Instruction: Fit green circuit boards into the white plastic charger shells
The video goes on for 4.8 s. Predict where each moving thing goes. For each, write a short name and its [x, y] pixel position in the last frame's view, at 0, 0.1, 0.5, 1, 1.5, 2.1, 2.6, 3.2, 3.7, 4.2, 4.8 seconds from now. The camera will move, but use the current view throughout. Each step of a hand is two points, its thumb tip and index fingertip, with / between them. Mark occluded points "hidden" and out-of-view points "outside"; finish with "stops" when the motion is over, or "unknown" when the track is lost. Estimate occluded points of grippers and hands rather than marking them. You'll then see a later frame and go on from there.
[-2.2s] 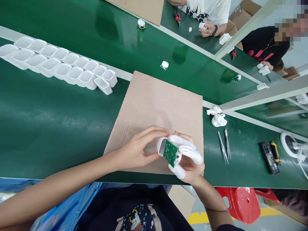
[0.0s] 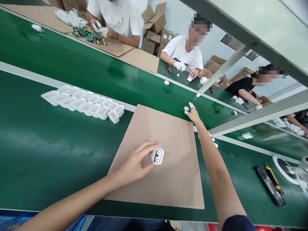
white plastic charger shell: [158, 156] [159, 157] [158, 157] [155, 161] [159, 157] [170, 107] [188, 113] stops
green circuit board with white cap: [158, 156] [158, 157] [158, 159] [158, 167] [159, 164] hidden hidden hidden hidden hidden hidden
green circuit board with white cap: [186, 110] [183, 115] [165, 146] [153, 172] [153, 172] [153, 172] [153, 172] [153, 172] [153, 172] [154, 172] [154, 169]
white plastic charger shell: [114, 117] [114, 117] [114, 117] [114, 117] [114, 117] [114, 117] [114, 117] [157, 130] [158, 158] [144, 153] [147, 144]
left hand: [156, 161]/[163, 147] [154, 161]/[162, 146] [156, 165]/[163, 147] [156, 176]/[168, 161] [158, 173]/[168, 161] [151, 144]/[150, 152] [150, 151]/[154, 146] [148, 153]/[149, 147] [156, 163]/[164, 150] [155, 153]/[148, 147] [148, 149]/[152, 139]

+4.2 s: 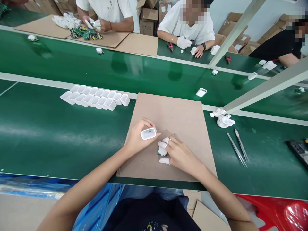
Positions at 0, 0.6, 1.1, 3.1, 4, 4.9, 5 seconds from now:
green circuit board with white cap: [162, 151] [162, 149] [166, 144] [177, 138] [168, 148] [167, 143] [168, 143]
white plastic charger shell: [148, 133] [150, 125] [157, 127] [163, 140] [165, 142] stops
left hand: [159, 133]/[151, 128] [152, 130]/[153, 120] [155, 131]/[159, 120] [165, 145]/[167, 132] [165, 145]/[171, 133] stops
right hand: [162, 158]/[161, 149] [162, 152]/[160, 143] [167, 148]/[163, 142] [178, 146]/[179, 135] [169, 159]/[172, 143] [167, 154]/[170, 140] [167, 153]/[171, 138]

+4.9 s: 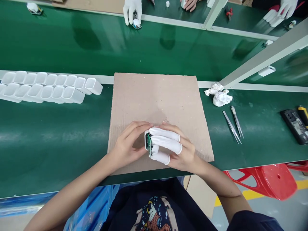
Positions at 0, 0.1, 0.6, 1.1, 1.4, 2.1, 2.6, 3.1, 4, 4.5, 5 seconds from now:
green circuit board with white cap: [150, 143] [151, 143] [150, 133] [152, 135] [151, 133] [154, 135] [152, 134] hidden hidden hidden hidden
white plastic charger shell: [148, 140] [148, 140] [153, 133] [157, 135] [156, 134] [155, 134] [156, 126] [160, 112] [183, 62] stops
white plastic charger shell: [94, 86] [94, 86] [94, 86] [94, 86] [94, 86] [94, 86] [94, 86] [94, 86] [94, 86] [106, 79] [151, 124]
left hand: [151, 140]/[156, 128] [151, 140]/[156, 128] [151, 136]/[153, 123] [147, 133]/[153, 124] [150, 133]/[156, 122] [150, 132]/[155, 124] [150, 133]/[155, 124] [143, 127]/[150, 119] [146, 126]/[146, 120] [141, 118]/[139, 107] [154, 138]/[152, 118]
right hand: [153, 154]/[152, 140] [152, 153]/[152, 138] [151, 147]/[158, 113] [149, 141]/[151, 120] [147, 137]/[151, 122] [154, 132]/[151, 131] [156, 135]/[153, 133] [145, 130]/[149, 126] [107, 72]/[110, 62] [117, 83]/[118, 83] [155, 128]/[157, 126]

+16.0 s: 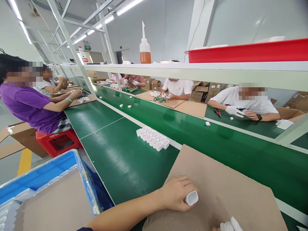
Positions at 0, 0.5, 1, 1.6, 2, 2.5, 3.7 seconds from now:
left hand: [194, 203]/[197, 194] [190, 198]/[200, 191] [188, 200]/[199, 195] [187, 198]/[198, 198] [187, 195]/[199, 198] [188, 196]/[200, 198] [187, 198]/[199, 200]

